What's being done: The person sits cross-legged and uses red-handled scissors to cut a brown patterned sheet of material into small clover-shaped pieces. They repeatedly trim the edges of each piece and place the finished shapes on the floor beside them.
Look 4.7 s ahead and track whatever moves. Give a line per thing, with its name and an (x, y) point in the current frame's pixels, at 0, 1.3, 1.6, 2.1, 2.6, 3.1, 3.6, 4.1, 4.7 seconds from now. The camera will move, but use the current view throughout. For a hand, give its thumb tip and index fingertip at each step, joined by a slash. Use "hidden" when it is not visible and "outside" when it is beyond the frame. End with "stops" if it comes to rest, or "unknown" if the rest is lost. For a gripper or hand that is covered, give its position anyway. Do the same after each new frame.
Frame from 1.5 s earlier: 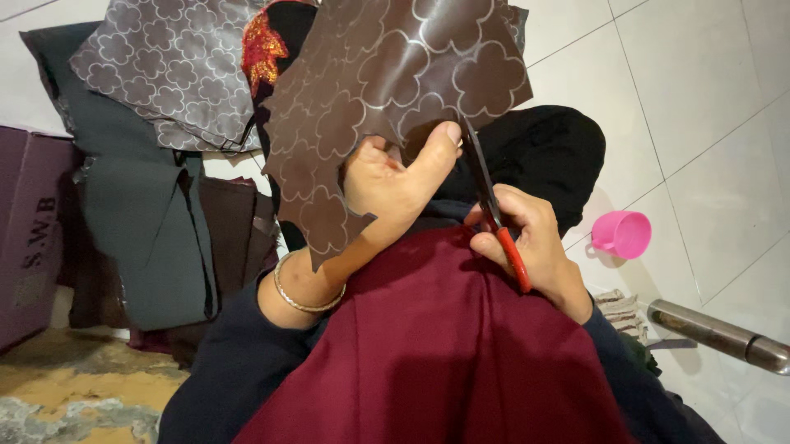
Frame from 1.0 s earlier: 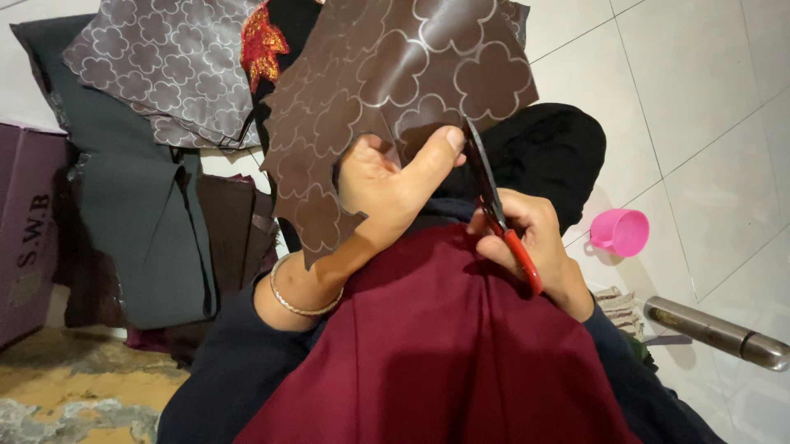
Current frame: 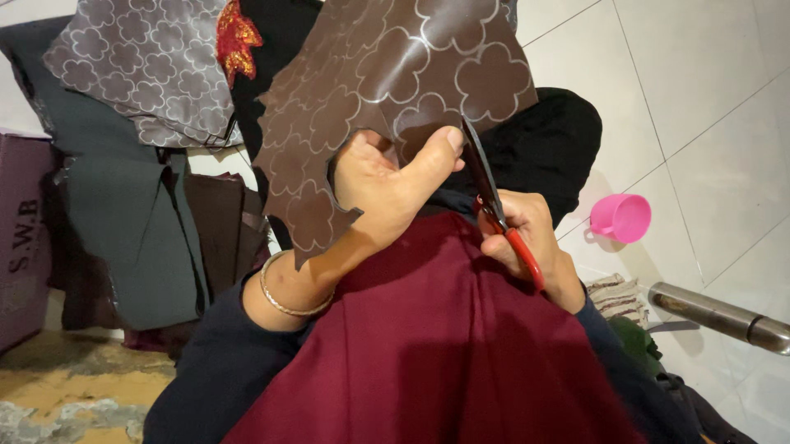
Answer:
red-handled scissors: (492, 210) (503, 213) (504, 214) (502, 213) (504, 209) (651, 251) (605, 226) (596, 232) (591, 231)
brown clover-patterned sheet: (385, 89) (417, 105) (413, 105) (423, 106) (411, 87) (413, 87) (466, 114) (455, 123) (465, 119)
left hand: (453, 138)/(458, 132) (477, 159)/(479, 145) (480, 164)/(481, 151) (485, 169)/(487, 160) (458, 131)/(443, 151) (466, 126)/(456, 129) (489, 176)/(483, 171) (491, 204)/(454, 198) (507, 204)/(495, 193)
right hand: (487, 250)/(496, 231) (504, 251)/(501, 242) (512, 255)/(496, 242) (503, 249)/(502, 244) (503, 253)/(498, 236) (633, 257)/(599, 247) (625, 287)/(611, 257) (638, 297)/(625, 266) (623, 290)/(620, 268)

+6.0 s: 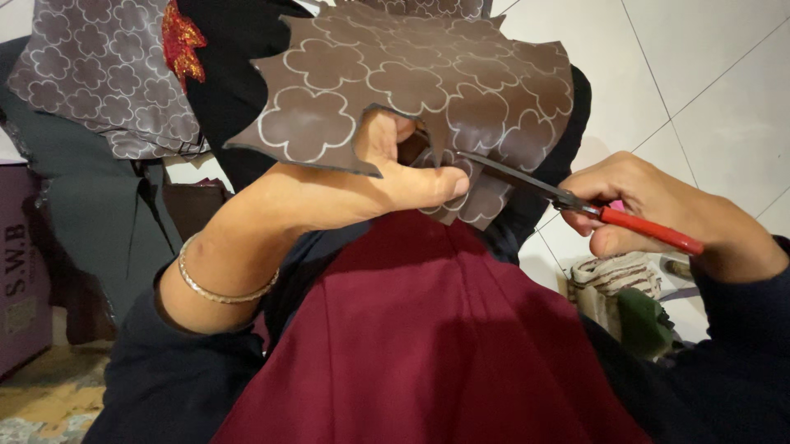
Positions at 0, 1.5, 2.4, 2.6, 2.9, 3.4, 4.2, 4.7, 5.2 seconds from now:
red-handled scissors: (565, 199) (559, 195) (553, 193) (554, 190) (546, 188) (545, 189) (549, 143) (511, 136) (502, 171)
brown clover-patterned sheet: (410, 84) (433, 80) (443, 74) (441, 73) (457, 78) (463, 79) (479, 21) (524, 82) (524, 82)
small brown clover piece: hidden hidden hidden hidden hidden hidden (438, 76) (444, 59) (479, 100)
left hand: (462, 183)/(461, 170) (470, 179)/(463, 163) (472, 180)/(474, 158) (474, 177)/(472, 158) (476, 188)/(445, 160) (475, 192)/(440, 165) (453, 77)/(449, 42) (448, 57)/(440, 24) (487, 115)/(469, 78)
right hand: (605, 255)/(608, 233) (579, 250)/(599, 228) (569, 248)/(597, 226) (565, 246)/(593, 227) (552, 242)/(550, 216) (553, 248)/(576, 222) (558, 205)/(548, 170) (507, 189)/(484, 145) (507, 227)/(471, 159)

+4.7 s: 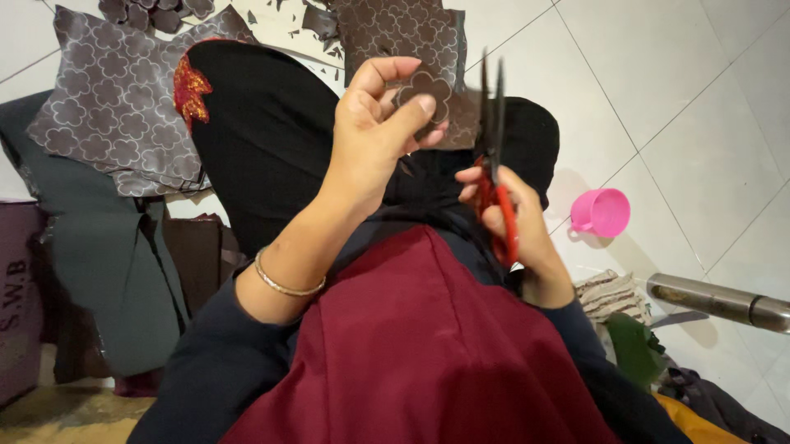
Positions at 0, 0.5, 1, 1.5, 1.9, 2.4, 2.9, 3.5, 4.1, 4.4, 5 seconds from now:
red-handled scissors: (490, 166) (483, 197) (481, 198) (482, 200) (483, 203) (485, 203) (485, 205) (485, 209) (495, 194) (495, 205) (486, 205)
small brown clover piece: (423, 99) (456, 133) (458, 140) (456, 141) (456, 142) (455, 145) (456, 149) (460, 151) (442, 141) (445, 136) (458, 149)
left hand: (427, 97)/(419, 70) (463, 145)/(446, 114) (469, 152)/(446, 117) (468, 153)/(447, 116) (470, 157)/(448, 118) (469, 156)/(447, 122) (470, 159)/(448, 125) (472, 161)/(450, 128) (459, 153)/(451, 124) (460, 150)/(460, 132) (473, 163)/(462, 140)
right hand: (489, 214)/(468, 176) (489, 248)/(455, 189) (495, 253)/(448, 193) (502, 259)/(447, 199) (510, 260)/(449, 215) (513, 262)/(448, 218) (515, 263)/(452, 227) (512, 263)/(450, 229) (522, 255)/(464, 214) (514, 263)/(466, 215) (517, 267)/(450, 203)

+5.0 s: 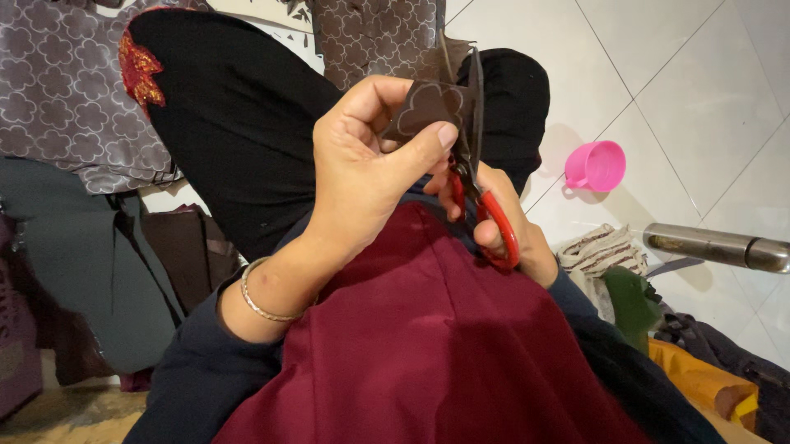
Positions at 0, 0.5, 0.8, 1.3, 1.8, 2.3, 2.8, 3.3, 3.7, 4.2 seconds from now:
red-handled scissors: (467, 170) (468, 174) (470, 175) (470, 182) (473, 180) (482, 179) (490, 180) (492, 180) (511, 158) (493, 168)
small brown clover piece: (428, 112) (431, 114) (433, 115) (439, 118) (437, 119) (434, 119) (428, 113) (425, 106) (420, 104) (418, 98)
left hand: (446, 126)/(433, 102) (447, 130)/(437, 107) (449, 129)/(439, 103) (455, 134)/(444, 107) (452, 136)/(445, 110) (447, 136)/(444, 115) (443, 131)/(441, 115) (437, 125)/(437, 107) (433, 125)/(432, 105) (414, 113)/(424, 98)
right hand: (500, 234)/(431, 171) (505, 235)/(436, 194) (506, 236)/(440, 199) (501, 238)/(445, 204) (505, 239)/(460, 217) (515, 229)/(469, 215) (526, 229)/(487, 214) (527, 225)/(489, 214) (540, 207)/(487, 197) (526, 229)/(464, 193)

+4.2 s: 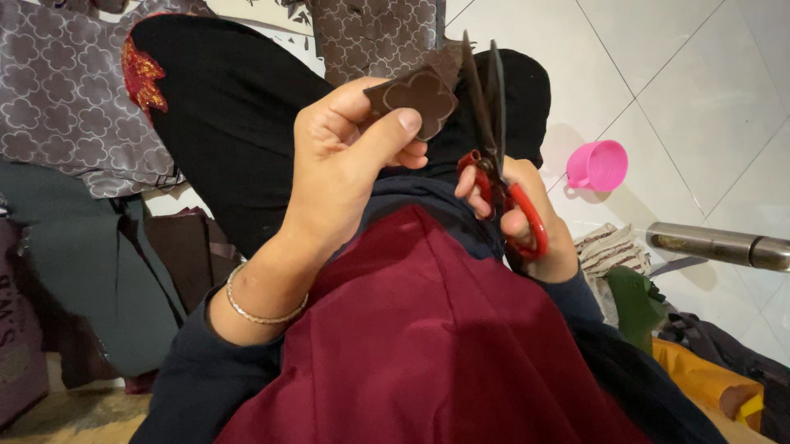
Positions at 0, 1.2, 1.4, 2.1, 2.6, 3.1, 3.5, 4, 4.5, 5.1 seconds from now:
red-handled scissors: (492, 168) (484, 177) (484, 180) (480, 181) (479, 185) stops
small brown clover piece: (416, 100) (424, 113) (425, 116) (433, 146) (433, 150) (437, 152) (429, 156) (431, 142) (422, 127) (422, 130)
left hand: (412, 115)/(422, 100) (424, 128)/(431, 120) (424, 128)/(431, 121) (427, 146)/(435, 148) (425, 149)/(434, 152) (428, 149)/(439, 153) (422, 155)/(428, 158) (432, 139)/(432, 130) (440, 138)/(433, 132) (438, 144)/(432, 133)
right hand: (526, 229)/(464, 193) (520, 231)/(477, 213) (522, 231)/(482, 217) (537, 242)/(454, 198) (538, 239)/(457, 212) (530, 232)/(450, 210) (541, 246)/(462, 221) (522, 242)/(467, 219) (523, 249)/(452, 213) (521, 241)/(477, 222)

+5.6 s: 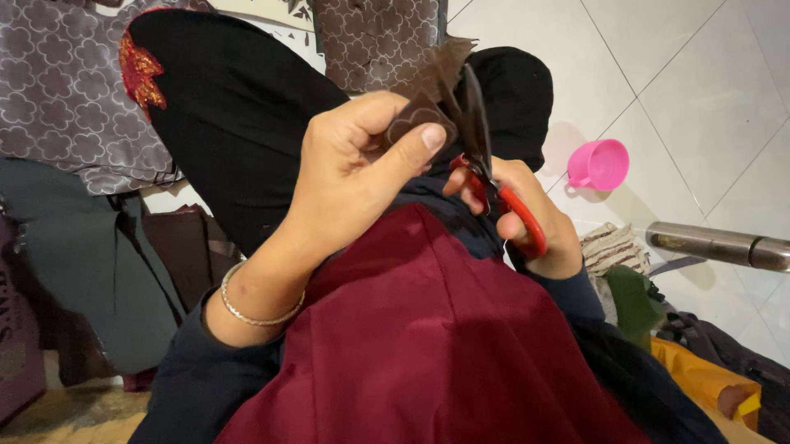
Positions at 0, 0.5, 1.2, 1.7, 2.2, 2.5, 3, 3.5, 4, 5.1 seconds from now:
red-handled scissors: (480, 171) (473, 179) (475, 185) (473, 184) (473, 185) (469, 183) (473, 186) (474, 176) stops
small brown clover piece: (421, 123) (424, 149) (427, 150) (422, 149) (423, 149) (420, 146) (420, 147) (438, 118) (423, 116) (420, 108)
left hand: (438, 135)/(434, 147) (438, 163)/(419, 174) (442, 162)/(423, 178) (439, 164)/(415, 180) (442, 163)/(416, 177) (438, 159)/(418, 173) (441, 161)/(414, 177) (451, 129)/(443, 106) (441, 125)/(432, 117) (441, 121)/(429, 107)
right hand: (526, 229)/(453, 188) (535, 243)/(458, 207) (550, 237)/(466, 222) (561, 242)/(467, 225) (558, 239)/(488, 225) (549, 225)/(451, 211) (557, 241)/(483, 225) (506, 247)/(462, 203) (501, 244)/(450, 189) (523, 236)/(456, 199)

